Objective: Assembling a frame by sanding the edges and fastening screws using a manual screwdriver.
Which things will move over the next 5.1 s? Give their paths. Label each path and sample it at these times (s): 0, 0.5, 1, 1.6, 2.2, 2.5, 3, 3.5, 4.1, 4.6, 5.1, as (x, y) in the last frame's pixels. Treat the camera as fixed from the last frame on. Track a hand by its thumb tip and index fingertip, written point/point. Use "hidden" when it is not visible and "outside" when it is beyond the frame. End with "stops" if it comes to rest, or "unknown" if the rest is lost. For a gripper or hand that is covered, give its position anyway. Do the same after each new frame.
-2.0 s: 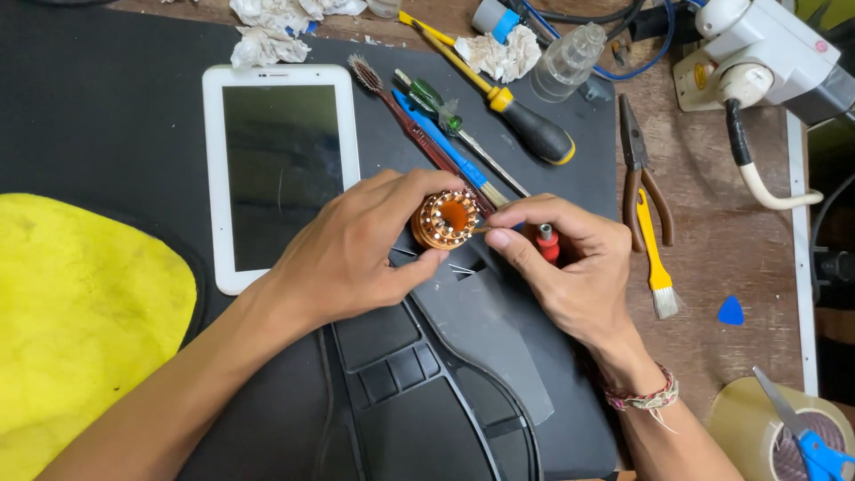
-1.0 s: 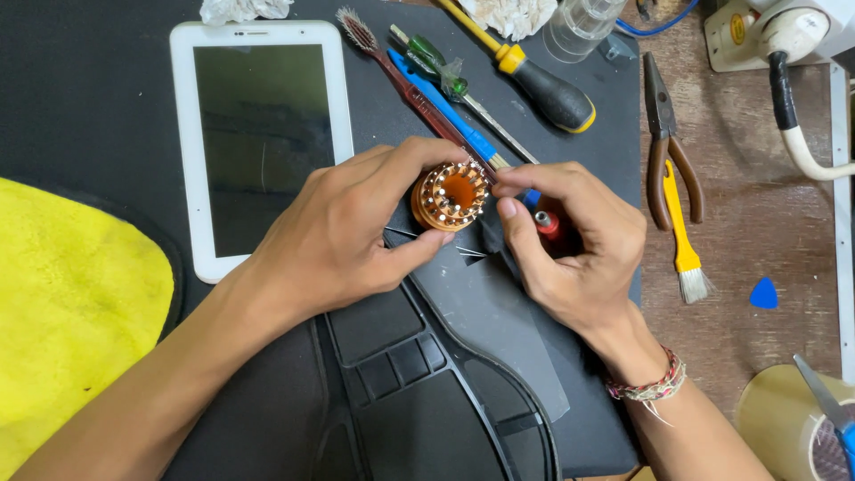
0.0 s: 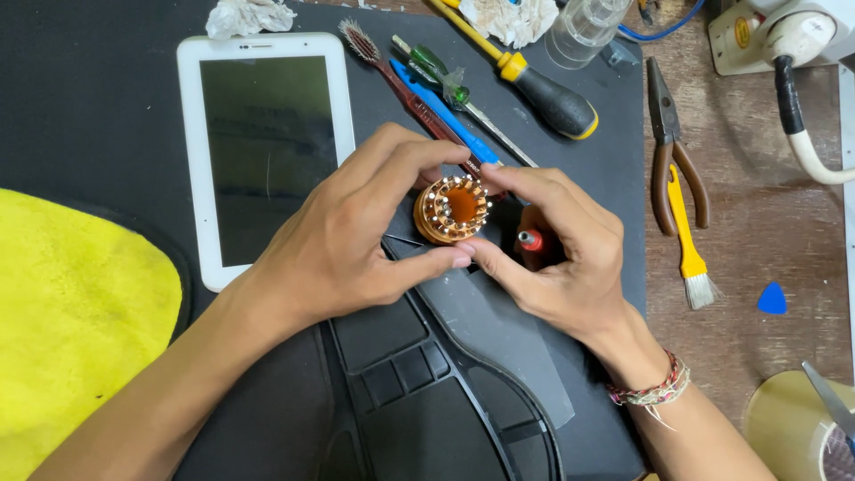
orange screwdriver bit holder: (452, 210) (455, 205) (456, 203) (456, 204) (457, 208) (456, 209) (458, 184) stops
red-handled screwdriver: (533, 240) (529, 240) (545, 247) (533, 253) (532, 263) (526, 264) (569, 255) hidden hidden hidden hidden
small metal screwdriver bit: hidden hidden (488, 217) (482, 225) (481, 232) (479, 234) (507, 268) (497, 262) (485, 254) (476, 276) (411, 327)
left hand: (470, 256)/(463, 156) (470, 251)/(460, 148) (457, 238)/(456, 152) (454, 239)/(455, 155) (467, 246)/(463, 172) (467, 250)/(454, 181) (492, 268)/(492, 262) (469, 240)/(490, 210) (472, 248)/(486, 239) (467, 268)/(489, 254) (382, 202)/(374, 205)
right hand: (464, 238)/(489, 174) (464, 234)/(490, 179) (486, 220)/(502, 215) (482, 225)/(499, 224) (478, 228)/(497, 229) (479, 227)/(497, 237) (525, 247)/(529, 252) (529, 271)/(517, 285) (498, 263)/(477, 260) (486, 280)/(473, 280) (428, 326)/(428, 333)

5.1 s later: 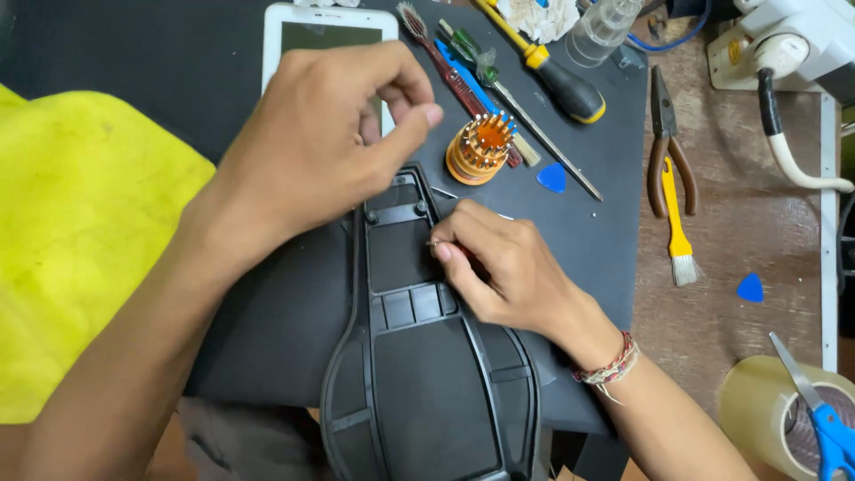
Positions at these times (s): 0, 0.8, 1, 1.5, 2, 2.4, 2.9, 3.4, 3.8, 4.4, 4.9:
red-handled screwdriver: hidden (465, 240) (468, 250) (494, 273) (517, 293) (535, 309) (531, 311) (525, 314) (524, 315) (531, 308) (523, 311)
small metal screwdriver bit: (430, 243) (425, 224) (427, 231) (491, 256) (496, 276) (494, 283) (494, 284) (486, 283) stops
black plastic frame: (421, 334) (407, 311) (377, 288) (319, 262) (306, 276) (295, 285) stops
left hand: (426, 117)/(419, 118) (340, 268)/(357, 238) (288, 255)/(288, 217) (467, 346)/(455, 260) (472, 328)/(483, 252) (473, 318)/(480, 251) (471, 317)/(479, 250) (470, 317)/(477, 249) (470, 326)/(479, 247) (473, 315)/(479, 247) (473, 323)/(481, 245)
right hand: (445, 242)/(443, 252) (437, 229)/(437, 226) (438, 236)/(438, 232) (498, 262)/(497, 260) (507, 278)/(505, 286) (502, 289)/(504, 295) (500, 291)/(502, 291) (495, 289)/(492, 287) (492, 287)/(493, 289) (495, 284)/(492, 282) (495, 289)/(501, 298)

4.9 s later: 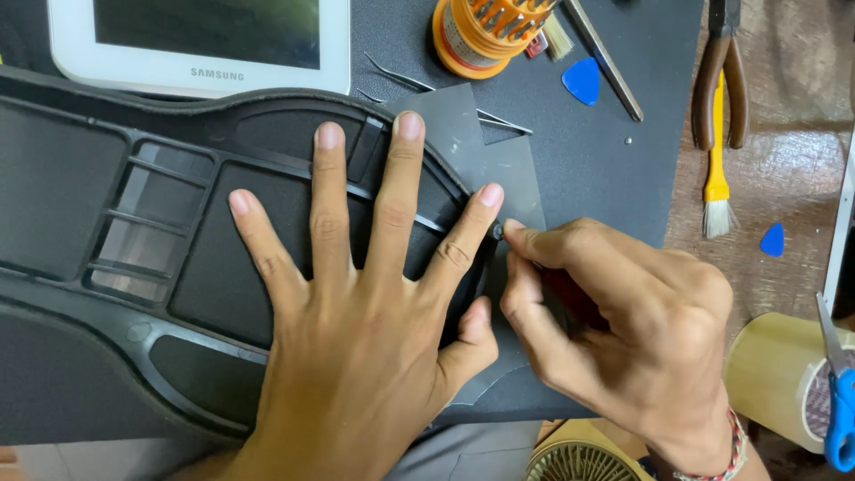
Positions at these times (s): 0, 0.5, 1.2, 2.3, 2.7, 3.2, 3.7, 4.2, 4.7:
red-handled screwdriver: (568, 289) (559, 296) (596, 281) (575, 279) (579, 276) (567, 285) (575, 270) (577, 270) (567, 272)
right hand: (520, 253)/(532, 268) (511, 253)/(513, 260) (532, 241)/(504, 235) (514, 243)/(489, 219) (519, 243)/(496, 224) (517, 246)/(496, 236) (515, 243)/(497, 228) (513, 240)/(511, 268) (510, 233)/(504, 259)

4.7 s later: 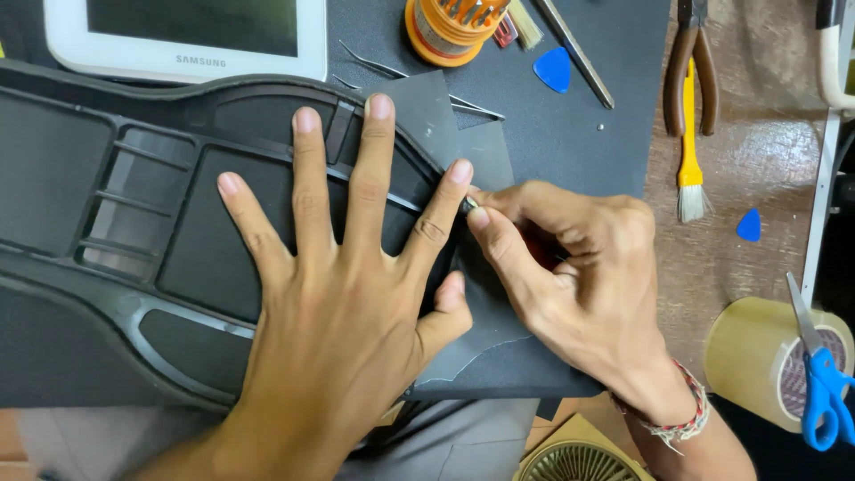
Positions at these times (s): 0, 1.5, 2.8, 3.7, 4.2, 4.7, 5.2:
red-handled screwdriver: (534, 246) (576, 243) (193, 320) (164, 296) (156, 298) (161, 306) (163, 306)
small metal screwdriver bit: (472, 203) (541, 208) (128, 287) (93, 275) (89, 278) (97, 278) (88, 282)
black plastic frame: (180, 220) (307, 269) (83, 334) (95, 326) (127, 324) (111, 325) (144, 319)
left hand: (454, 276)/(474, 158) (496, 415)/(517, 366) (128, 450)/outside (128, 416)/outside (183, 396)/outside (160, 394)/outside (188, 388)/outside
right hand: (480, 210)/(477, 236) (551, 217)/(520, 204) (131, 337)/(148, 303) (104, 288)/(110, 280) (98, 286)/(100, 281) (98, 288)/(117, 285) (89, 295)/(105, 284)

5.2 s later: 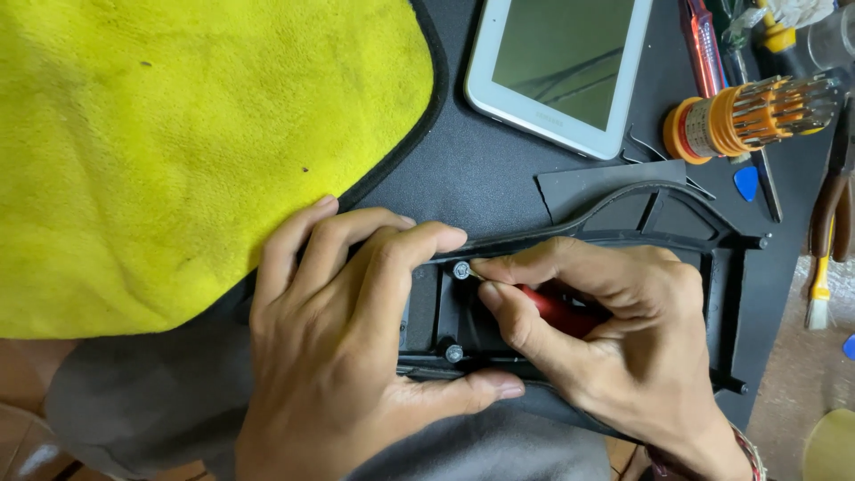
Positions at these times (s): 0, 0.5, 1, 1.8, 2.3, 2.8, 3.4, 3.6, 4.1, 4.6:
red-handled screwdriver: (558, 310) (549, 314) (531, 321) (531, 328) (551, 316) (546, 274) (544, 276) (544, 276) (548, 268) (528, 286)
left hand: (536, 379)/(450, 235) (535, 379)/(442, 238) (513, 349)/(439, 231) (509, 337)/(447, 234) (525, 374)/(446, 234) (531, 387)/(444, 237) (538, 380)/(451, 227) (539, 383)/(452, 228) (534, 399)/(441, 242) (534, 392)/(434, 245)
right hand: (487, 286)/(480, 279) (481, 290)/(475, 282) (476, 286)/(478, 279) (481, 283)/(473, 269) (481, 291)/(469, 279) (478, 270)/(476, 273) (482, 274)/(481, 269) (485, 274)/(483, 265) (483, 277)/(496, 283) (458, 278)/(478, 285)

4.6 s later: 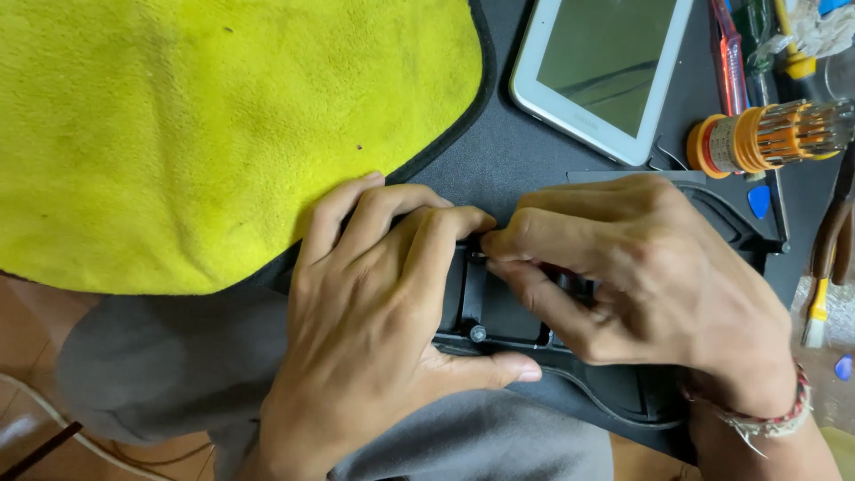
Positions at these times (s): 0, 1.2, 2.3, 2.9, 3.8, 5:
red-handled screwdriver: (561, 273) (574, 257) (593, 249) (585, 250) (586, 246) (584, 254)
black plastic frame: (574, 305) (579, 306) (592, 309) (589, 309) (588, 310) (597, 312)
right hand: (494, 261)/(512, 270) (501, 261)/(506, 259) (522, 253)/(528, 264) (505, 251)/(536, 272) (510, 255)/(519, 268) (531, 255)/(535, 272)

